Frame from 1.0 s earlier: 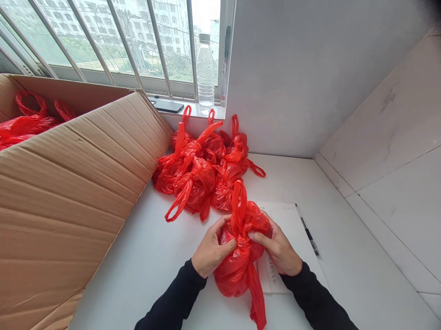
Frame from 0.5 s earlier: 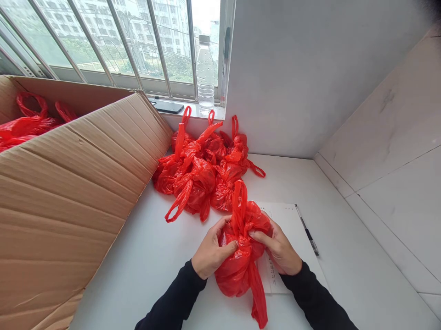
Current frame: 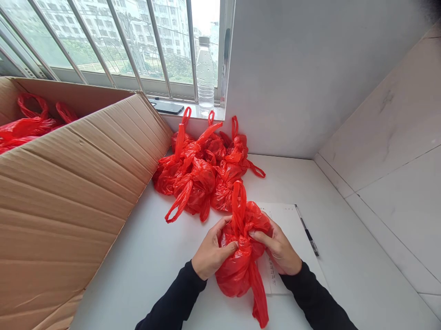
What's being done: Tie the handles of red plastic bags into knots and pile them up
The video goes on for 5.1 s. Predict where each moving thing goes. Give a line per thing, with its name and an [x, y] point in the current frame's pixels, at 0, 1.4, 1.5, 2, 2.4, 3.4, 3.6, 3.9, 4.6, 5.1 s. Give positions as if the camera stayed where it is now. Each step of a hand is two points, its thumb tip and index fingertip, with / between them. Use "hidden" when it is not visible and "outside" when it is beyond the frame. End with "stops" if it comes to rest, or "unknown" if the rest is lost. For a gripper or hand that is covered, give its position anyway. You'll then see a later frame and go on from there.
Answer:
knotted red plastic bag: [242, 250] [242, 249] [242, 249] [236, 234] [237, 238] [235, 239] [234, 242] [234, 237] [236, 232] [235, 229]
left hand: [243, 242]/[242, 219] [243, 239]/[241, 218] [243, 239]/[241, 218] [230, 226]/[228, 207] [235, 228]/[232, 207] [234, 230]/[232, 220] [232, 225]/[230, 218] [230, 223]/[232, 220] [233, 225]/[234, 215] [233, 226]/[233, 216]
right hand: [250, 231]/[247, 214] [252, 229]/[247, 213] [251, 229]/[246, 214] [254, 227]/[243, 210] [242, 235]/[236, 232] [234, 260]/[234, 232] [234, 268]/[231, 234] [235, 249]/[234, 229] [239, 244]/[235, 229] [246, 231]/[239, 222]

